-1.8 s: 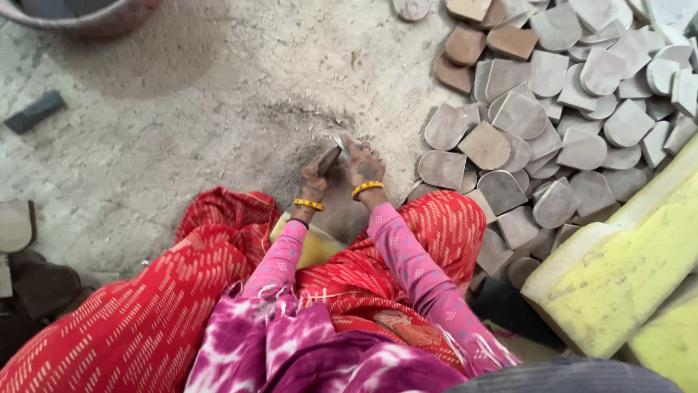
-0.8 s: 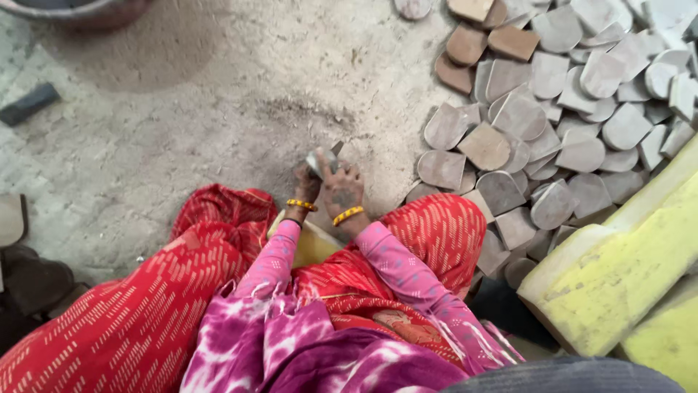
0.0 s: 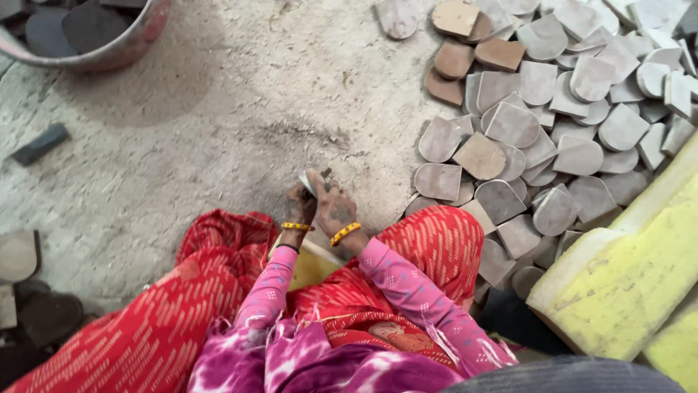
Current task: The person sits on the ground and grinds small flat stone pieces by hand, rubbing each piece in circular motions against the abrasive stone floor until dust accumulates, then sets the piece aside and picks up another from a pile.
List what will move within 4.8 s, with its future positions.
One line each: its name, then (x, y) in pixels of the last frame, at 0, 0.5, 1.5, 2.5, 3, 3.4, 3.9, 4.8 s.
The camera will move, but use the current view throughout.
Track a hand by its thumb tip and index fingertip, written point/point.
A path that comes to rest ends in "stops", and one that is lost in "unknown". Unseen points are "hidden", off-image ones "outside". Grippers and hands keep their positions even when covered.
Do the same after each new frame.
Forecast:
dark brown arch-shaped stone tile: (317, 184) (317, 179) (319, 181) (319, 176) (332, 166) (318, 178) (320, 184) (311, 186)
flat metal scraper: (308, 182) (302, 179) (327, 171) (302, 184) (342, 149) (318, 167) (305, 190) (317, 172)
left hand: (321, 180)/(320, 174) (323, 177)/(321, 176) (326, 178)/(331, 170) (325, 174)/(326, 167) (341, 167)/(333, 142) (327, 171)/(331, 160) (317, 180)/(321, 166) (314, 178)/(323, 164)
right hand: (320, 197)/(312, 164) (318, 186)/(307, 153) (338, 184)/(322, 154) (325, 183)/(310, 153) (340, 163)/(326, 138) (326, 177)/(317, 146) (323, 186)/(309, 157) (328, 191)/(319, 159)

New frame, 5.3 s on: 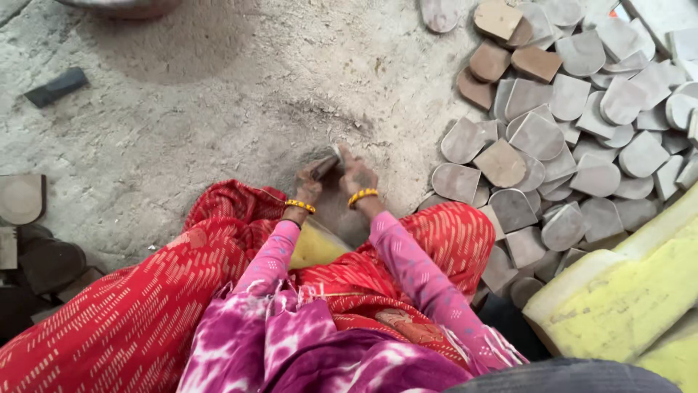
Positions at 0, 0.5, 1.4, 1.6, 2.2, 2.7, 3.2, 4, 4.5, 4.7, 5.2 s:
flat metal scraper: (338, 154) (336, 156) (324, 149) (330, 153) (329, 154) (326, 152) (314, 161) (333, 152) (333, 147) (339, 142) (332, 143)
right hand: (340, 172)/(330, 142) (341, 167)/(328, 138) (332, 164)/(326, 133) (329, 166)/(317, 135) (328, 166)/(313, 142) (331, 167)/(316, 153) (333, 175)/(331, 139) (332, 163)/(328, 130) (341, 168)/(323, 134) (342, 157)/(335, 128) (335, 158)/(329, 131)

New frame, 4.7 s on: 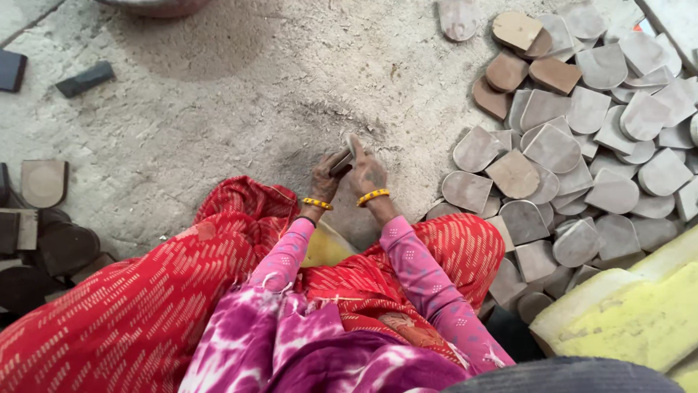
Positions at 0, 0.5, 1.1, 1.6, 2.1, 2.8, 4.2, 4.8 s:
dark brown arch-shaped stone tile: (339, 163) (337, 165) (336, 160) (323, 158) hidden hidden hidden hidden
flat metal scraper: (351, 146) (344, 146) (323, 165) (381, 147) (388, 152) (391, 142) (384, 147) (380, 142)
dark arch-shaped stone tile: hidden hidden hidden hidden hidden (98, 241) (139, 137) (349, 145)
left hand: (350, 164)/(349, 146) (332, 175)/(342, 154) (333, 166)/(336, 160) (335, 155)/(331, 149) outside (107, 200)/(77, 207) (141, 136)/(139, 113) (329, 143)/(323, 128)
right hand: (354, 161)/(348, 132) (346, 162)/(342, 135) (340, 176)/(332, 144) (367, 147)/(368, 135) (377, 144)/(371, 142) (382, 137)/(373, 141) (375, 138)/(369, 141) (376, 135)/(380, 128)

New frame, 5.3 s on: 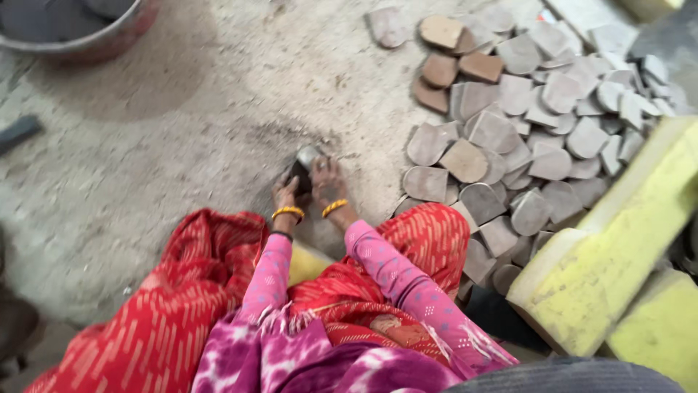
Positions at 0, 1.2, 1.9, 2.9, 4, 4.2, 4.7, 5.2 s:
flat metal scraper: (310, 157) (304, 164) (316, 153) (317, 149) (320, 150) (318, 173) (315, 166) (320, 159)
dark arch-shaped stone tile: (301, 175) (322, 164) (311, 171) (314, 170) (316, 169) (326, 164) (324, 165) (319, 173)
right hand: (309, 166)/(314, 143) (308, 172)/(306, 146) (313, 165)/(312, 137) (323, 162)/(316, 137) (321, 171)/(321, 147) (325, 178)/(319, 151) (317, 178)/(313, 147) (317, 171)/(311, 144)

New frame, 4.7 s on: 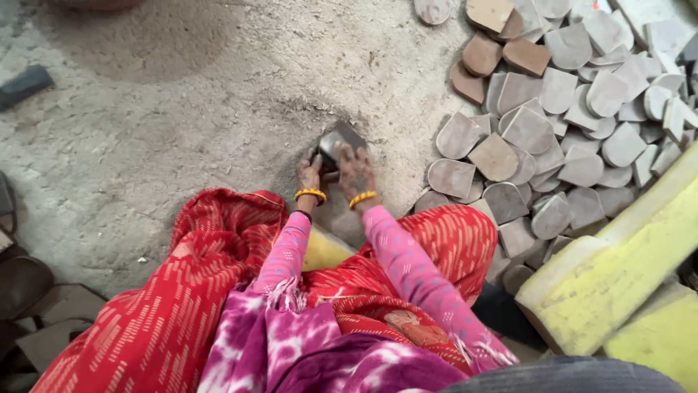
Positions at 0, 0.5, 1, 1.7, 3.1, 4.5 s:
flat metal scraper: (333, 145) (338, 138) (337, 129) (332, 146) (329, 120) (326, 121)
dark arch-shaped stone tile: (341, 144) (335, 151) (333, 149) (341, 145) (318, 147) (316, 144)

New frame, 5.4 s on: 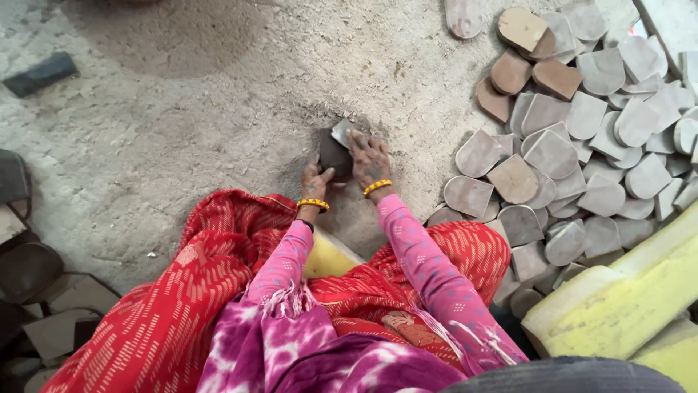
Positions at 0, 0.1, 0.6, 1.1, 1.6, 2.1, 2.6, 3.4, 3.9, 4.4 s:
flat metal scraper: (344, 134) (338, 128) (331, 123) (324, 128) (342, 131) (366, 133) (377, 144) (336, 148) (337, 144) (335, 135)
left hand: (338, 163)/(336, 142) (338, 163)/(331, 140) (335, 151)/(325, 128) (337, 153)/(329, 140) (334, 160)/(331, 131) (333, 157)/(329, 136) (339, 151)/(327, 118) (334, 155)/(330, 153) (340, 162)/(337, 158) (341, 160)/(339, 153)
right hand: (348, 147)/(340, 120) (337, 142)/(334, 116) (345, 140)/(335, 111) (332, 151)/(329, 122) (340, 153)/(335, 124) (364, 128)/(372, 114) (374, 126)/(385, 124) (344, 158)/(336, 130) (346, 149)/(334, 123) (340, 150)/(329, 124)

